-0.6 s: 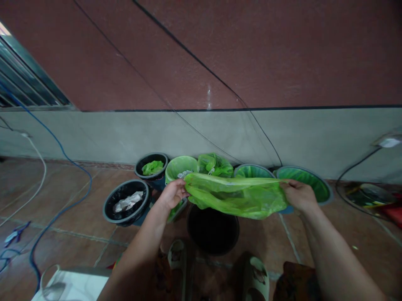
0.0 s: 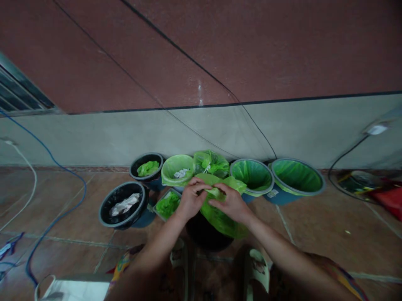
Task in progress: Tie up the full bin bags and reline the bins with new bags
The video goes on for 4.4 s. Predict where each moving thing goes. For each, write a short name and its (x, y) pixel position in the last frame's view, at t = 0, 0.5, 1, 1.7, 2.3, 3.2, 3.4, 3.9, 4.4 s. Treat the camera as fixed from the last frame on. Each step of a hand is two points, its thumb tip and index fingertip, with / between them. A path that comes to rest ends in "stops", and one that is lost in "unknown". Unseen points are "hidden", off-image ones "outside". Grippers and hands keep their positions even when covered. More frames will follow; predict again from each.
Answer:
new green bin bag: (223, 209) (220, 215) (219, 220) (219, 221) (219, 219) (211, 205) (213, 203) (219, 210) (213, 197)
left hand: (205, 191)/(212, 190) (188, 187)/(194, 184) (199, 194)/(202, 190) (199, 200)/(203, 195) (214, 196)/(212, 198) (176, 189)/(178, 181) (174, 191)/(177, 182) (201, 197)/(202, 182) (172, 184)/(173, 174)
right hand: (212, 199)/(211, 188) (229, 189)/(225, 187) (216, 188)/(215, 182) (215, 192)/(210, 191) (221, 186)/(216, 184) (236, 187)/(228, 181) (245, 184)/(237, 177) (232, 188)/(223, 183) (251, 180)/(247, 178)

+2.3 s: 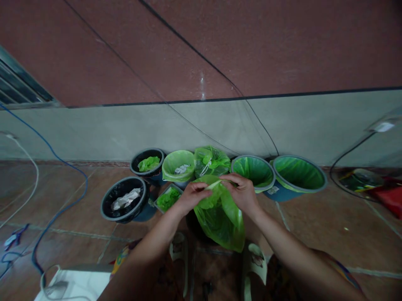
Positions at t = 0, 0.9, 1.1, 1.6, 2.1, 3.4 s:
new green bin bag: (220, 214) (211, 201) (213, 198) (220, 205) (214, 192) (216, 179)
left hand: (215, 191)/(213, 194) (177, 184)/(179, 176) (175, 186)/(177, 177) (202, 193)/(203, 177) (173, 179)/(174, 169) (165, 187)/(175, 177)
right hand: (223, 181)/(217, 179) (238, 183)/(229, 177) (246, 180)/(238, 173) (233, 184)/(224, 179) (253, 176)/(248, 174) (261, 173)/(256, 177)

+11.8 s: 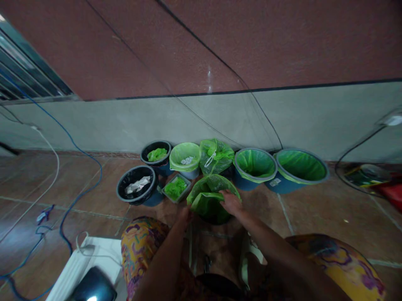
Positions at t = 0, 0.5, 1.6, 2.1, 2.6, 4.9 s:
left hand: (194, 204)/(194, 209) (194, 216)/(193, 214) unknown
right hand: (222, 202)/(219, 194) (238, 216)/(234, 216) (243, 220)/(238, 223) (242, 220)/(240, 224) (236, 211)/(232, 207) unknown

